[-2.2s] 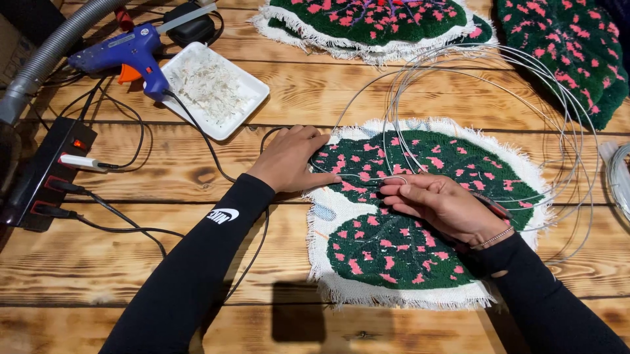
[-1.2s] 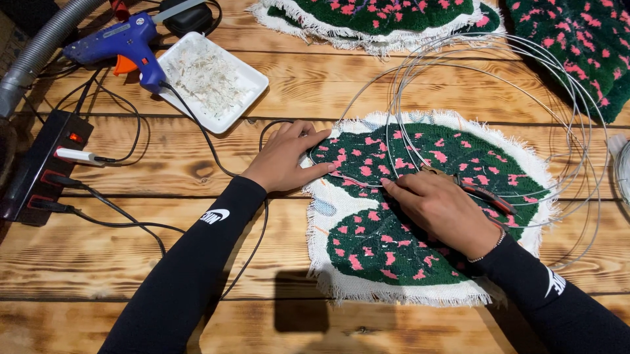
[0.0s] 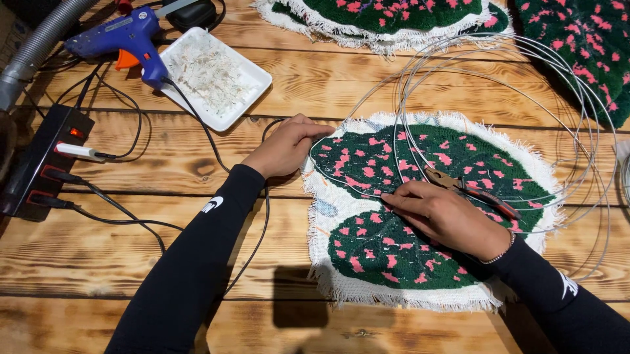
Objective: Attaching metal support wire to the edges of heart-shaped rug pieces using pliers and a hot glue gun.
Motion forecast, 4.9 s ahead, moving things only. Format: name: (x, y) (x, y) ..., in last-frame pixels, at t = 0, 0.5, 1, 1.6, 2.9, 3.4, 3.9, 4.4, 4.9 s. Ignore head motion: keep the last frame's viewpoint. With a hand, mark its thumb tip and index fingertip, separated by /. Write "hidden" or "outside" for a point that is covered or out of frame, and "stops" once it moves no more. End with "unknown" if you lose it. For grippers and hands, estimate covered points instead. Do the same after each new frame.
coil of silver metal wire: (494, 135) (494, 134) (493, 133) (495, 133) (493, 131) (490, 142) (491, 142) (498, 147) (498, 158)
left hand: (309, 139)/(332, 131) (322, 141)/(333, 129) (324, 135)/(334, 125) (327, 136)/(338, 125) (369, 190)/(318, 130) (362, 188)/(301, 151) (365, 188)/(300, 160) (364, 190)/(304, 163) (357, 193)/(336, 183)
right hand: (398, 218)/(382, 198) (396, 215)/(389, 205) (392, 211)/(385, 199) (392, 211)/(384, 202) (393, 210)/(387, 204) (369, 172)/(369, 163) (322, 149)/(325, 134) (335, 140)/(347, 127) (349, 146)/(344, 112)

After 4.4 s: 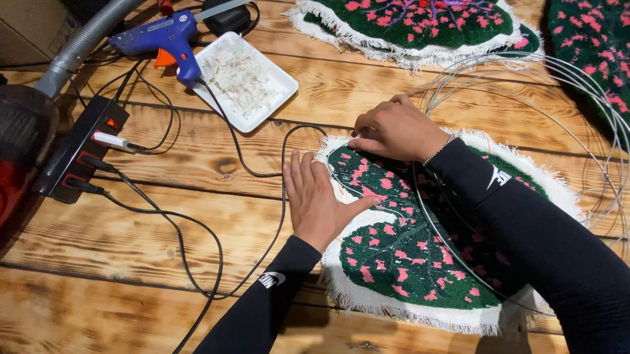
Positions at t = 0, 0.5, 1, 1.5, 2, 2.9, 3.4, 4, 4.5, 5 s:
coil of silver metal wire: (516, 169) (515, 179) (518, 184) (518, 183) (524, 175) (517, 183) (517, 178) (519, 182) (514, 181) (511, 184)
left hand: (377, 200)/(320, 168) (370, 202)/(350, 191) (394, 242)/(395, 205) (401, 257)/(396, 211) (403, 258)/(395, 213) (404, 260)/(397, 211) stops
right hand: (352, 148)/(365, 137) (365, 156)/(364, 122) (363, 153)/(364, 121) (352, 145)/(364, 123) (352, 141)/(384, 128) (326, 156)/(346, 143) (326, 158)/(347, 143) (328, 158)/(350, 147) (326, 160)/(350, 148) (329, 159)/(356, 147)

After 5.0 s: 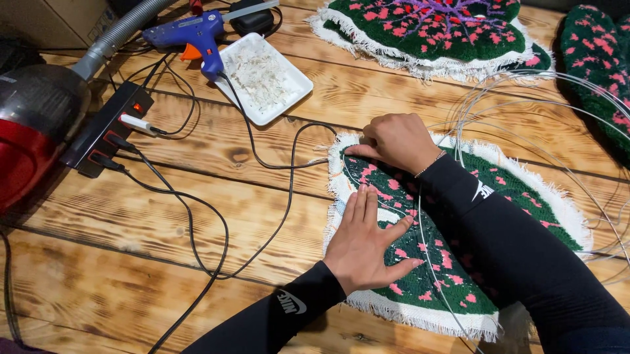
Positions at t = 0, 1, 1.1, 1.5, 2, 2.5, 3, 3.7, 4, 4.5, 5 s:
coil of silver metal wire: (530, 191) (524, 190) (525, 189) (520, 189) (517, 186) (520, 181) (521, 184) (523, 189) (522, 190) (526, 192) (531, 194)
right hand: (348, 155)/(375, 147) (354, 170)/(339, 162) (352, 170)/(338, 164) (360, 174)/(336, 164) (357, 175)/(342, 163) (353, 175)/(335, 170) (357, 176)/(342, 166) (367, 188)/(369, 148) (369, 187)/(368, 148) (364, 181)/(366, 146) (358, 185)/(363, 148)

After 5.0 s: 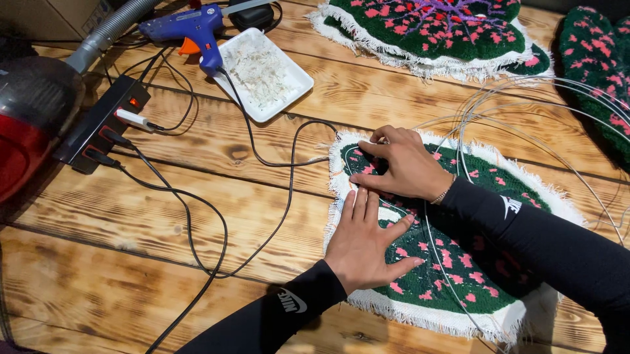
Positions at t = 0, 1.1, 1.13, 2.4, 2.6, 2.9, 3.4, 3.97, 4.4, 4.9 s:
left hand: (418, 262)/(411, 213) (399, 245)/(391, 219) (397, 244)/(390, 219) (404, 223)/(390, 196) (404, 224)/(381, 187) (403, 223)/(378, 185) (401, 224)/(376, 187) (381, 219)/(358, 180) (378, 221)/(356, 183) (367, 208)/(337, 170)
right hand: (357, 184)/(362, 147) (360, 184)/(362, 145) (360, 184)/(362, 145) (366, 174)/(368, 140) (370, 174)/(372, 142) (389, 198)/(368, 143) (406, 212)/(366, 144) stops

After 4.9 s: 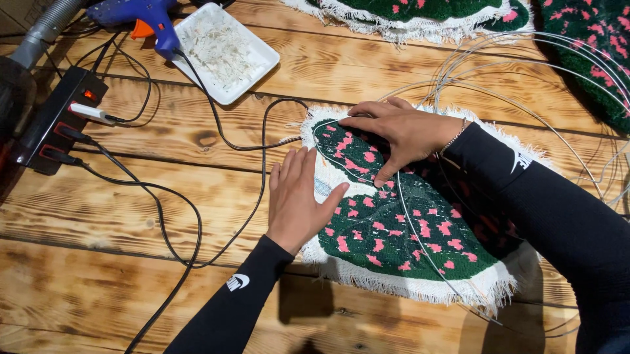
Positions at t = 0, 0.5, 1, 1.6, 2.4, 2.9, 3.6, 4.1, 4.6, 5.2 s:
coil of silver metal wire: (512, 165) (513, 167) (514, 167) (513, 167) (515, 165) (516, 164) (519, 166) (524, 169) stops
left hand: (345, 187)/(311, 149) (322, 154)/(312, 138) (315, 134)/(311, 131) (311, 140)/(316, 132) (317, 135)/(309, 129) (317, 127)/(315, 126) (322, 117)/(319, 121) (324, 118)/(323, 122) (323, 119)/(323, 122) (315, 115)/(313, 113)
right hand: (382, 188)/(341, 122) (382, 189)/(341, 119) (383, 190)/(343, 117) (382, 191)/(344, 117) (381, 192)/(345, 137) (382, 189)/(327, 158) (385, 189)/(329, 157) (386, 190)/(331, 157) (384, 193)/(326, 157) (388, 194)/(327, 163)

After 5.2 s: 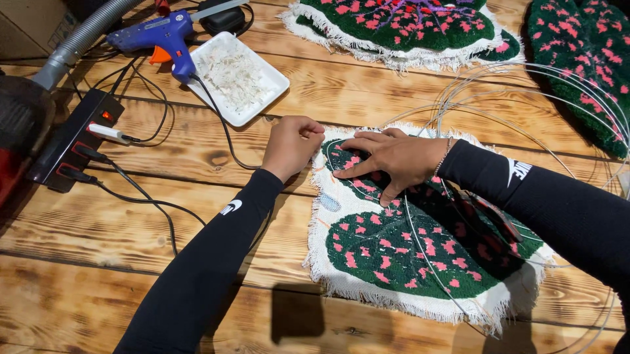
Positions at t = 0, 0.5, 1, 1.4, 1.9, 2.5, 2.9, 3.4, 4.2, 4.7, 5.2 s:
coil of silver metal wire: (517, 190) (515, 190) (513, 189) (509, 185) (507, 185) (504, 184) (505, 185) (504, 185) (505, 186) (504, 187) (513, 200)
left hand: (322, 135)/(320, 133) (329, 145)/(328, 140) (330, 167)/(331, 158) (380, 206)/(334, 146) (385, 219)/(336, 145) (381, 213)/(334, 144) (381, 213)/(335, 145) (382, 208)/(329, 145) (387, 214)/(325, 152) (386, 213)/(331, 176) (386, 215)/(333, 176)
right hand: (391, 211)/(332, 180) (389, 211)/(331, 181) (386, 210)/(333, 180) (386, 208)/(333, 157) (383, 205)/(336, 159) (380, 203)/(337, 156) (379, 202)/(337, 157) (379, 202)/(330, 155) (378, 204)/(336, 155) (379, 204)/(332, 157) (417, 165)/(409, 131)

